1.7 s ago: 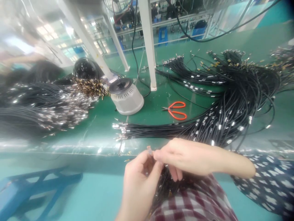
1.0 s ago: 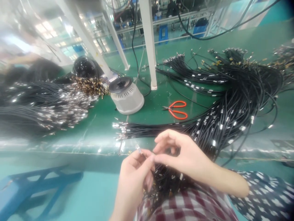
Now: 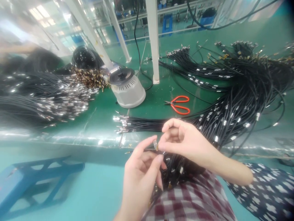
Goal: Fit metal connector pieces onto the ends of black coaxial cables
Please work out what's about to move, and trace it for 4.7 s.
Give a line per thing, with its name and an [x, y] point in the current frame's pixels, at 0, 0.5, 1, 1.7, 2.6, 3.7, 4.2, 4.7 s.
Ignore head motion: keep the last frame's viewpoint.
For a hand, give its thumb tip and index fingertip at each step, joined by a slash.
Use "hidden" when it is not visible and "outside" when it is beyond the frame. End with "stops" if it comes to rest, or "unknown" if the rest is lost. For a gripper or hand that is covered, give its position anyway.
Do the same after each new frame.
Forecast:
left hand: [163, 154]/[155, 139] [163, 154]/[154, 139] [163, 154]/[155, 140] [159, 151]/[152, 148] [156, 148]/[151, 155] [161, 153]/[153, 157] stops
right hand: [157, 152]/[165, 134] [156, 152]/[166, 133] [155, 152]/[165, 135] [157, 151]/[166, 139] [160, 142]/[167, 140] [153, 153]/[164, 138] [155, 149]/[162, 139] [155, 151]/[162, 137]

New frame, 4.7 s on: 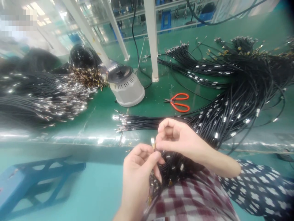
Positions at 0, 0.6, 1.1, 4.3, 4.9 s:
right hand: [155, 149]/[161, 134] [153, 144]/[164, 132] [152, 147]/[163, 135] [147, 119]/[148, 118] [145, 111]/[147, 117]

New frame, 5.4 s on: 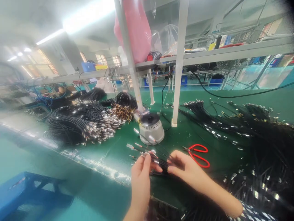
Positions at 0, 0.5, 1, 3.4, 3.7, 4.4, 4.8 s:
bunch of black cables with connectors: [160, 162] [166, 163] [165, 157] [181, 157] [175, 157] [151, 161] [171, 183]
left hand: [150, 155]/[155, 155] [161, 161]/[160, 155] [147, 158]/[152, 156] unknown
right hand: [168, 167]/[171, 166] [169, 161]/[171, 154] [171, 154]/[173, 160] [195, 171]/[194, 168] [189, 169]/[189, 169] [210, 179]/[195, 168] [198, 181]/[187, 167]

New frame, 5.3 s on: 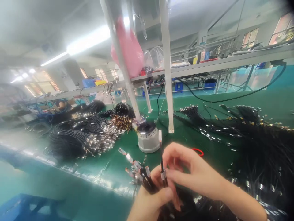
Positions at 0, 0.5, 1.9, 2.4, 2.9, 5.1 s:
bunch of black cables with connectors: [149, 185] [159, 185] [153, 178] [148, 179] [135, 175] [140, 190]
left hand: [174, 192]/[176, 196] [188, 201]/[189, 199] [177, 187]/[178, 194] [162, 172]/[166, 183] [145, 162]/[149, 172] [162, 189]/[160, 193]
right hand: [165, 177]/[163, 166] [154, 155]/[150, 143] [152, 172]/[146, 157] [142, 144]/[142, 147] [167, 166]/[166, 174] [157, 148]/[156, 159]

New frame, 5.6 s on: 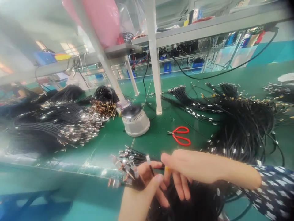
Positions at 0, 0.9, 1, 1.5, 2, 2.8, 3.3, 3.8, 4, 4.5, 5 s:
bunch of black cables with connectors: [136, 180] [131, 181] [131, 181] [134, 188] [135, 194] [131, 190] [129, 187] [128, 186] [128, 187] [128, 185] [129, 183]
black cable with metal connector: [151, 168] [143, 169] [143, 169] [151, 170] [155, 174] [153, 173] [153, 173] [151, 172] [152, 172] [151, 171] [148, 176]
small yellow tape piece: [167, 168] [160, 169] [158, 172] [157, 166] [154, 169] [154, 171] [153, 172] [152, 171] [152, 172] [151, 171] hidden
left hand: [163, 172]/[160, 165] [155, 171]/[153, 177] [157, 172]/[154, 177] [154, 172]/[146, 158] [159, 176]/[149, 157] [154, 171]/[152, 165] [158, 176]/[155, 181] [155, 174]/[152, 180] [154, 174]/[152, 180] [155, 174]/[153, 178] [155, 177]/[154, 185]
right hand: [158, 156]/[173, 197] [158, 172]/[159, 158] [159, 178]/[160, 163] [157, 170]/[161, 163] [155, 170]/[163, 161] [153, 173]/[161, 165] [155, 170]/[162, 166] [154, 167]/[163, 160] [152, 169]/[163, 159] [149, 168]/[163, 162] [147, 177]/[148, 159]

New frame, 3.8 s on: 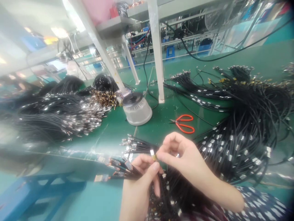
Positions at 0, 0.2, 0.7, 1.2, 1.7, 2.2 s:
bunch of black cables with connectors: [131, 172] [132, 173] [131, 170] [132, 169] [127, 156] [132, 158]
black cable with metal connector: [154, 158] [154, 159] [153, 158] [151, 163] [175, 159] hidden
left hand: [158, 161]/[155, 166] [157, 161]/[155, 167] [158, 161]/[156, 165] [159, 163]/[158, 171] [143, 147]/[148, 151] [155, 160]/[154, 160]
right hand: [157, 154]/[166, 147] [154, 156]/[166, 146] [152, 155]/[166, 149] [149, 164]/[151, 147] [195, 157]/[190, 154] [146, 194]/[141, 191]

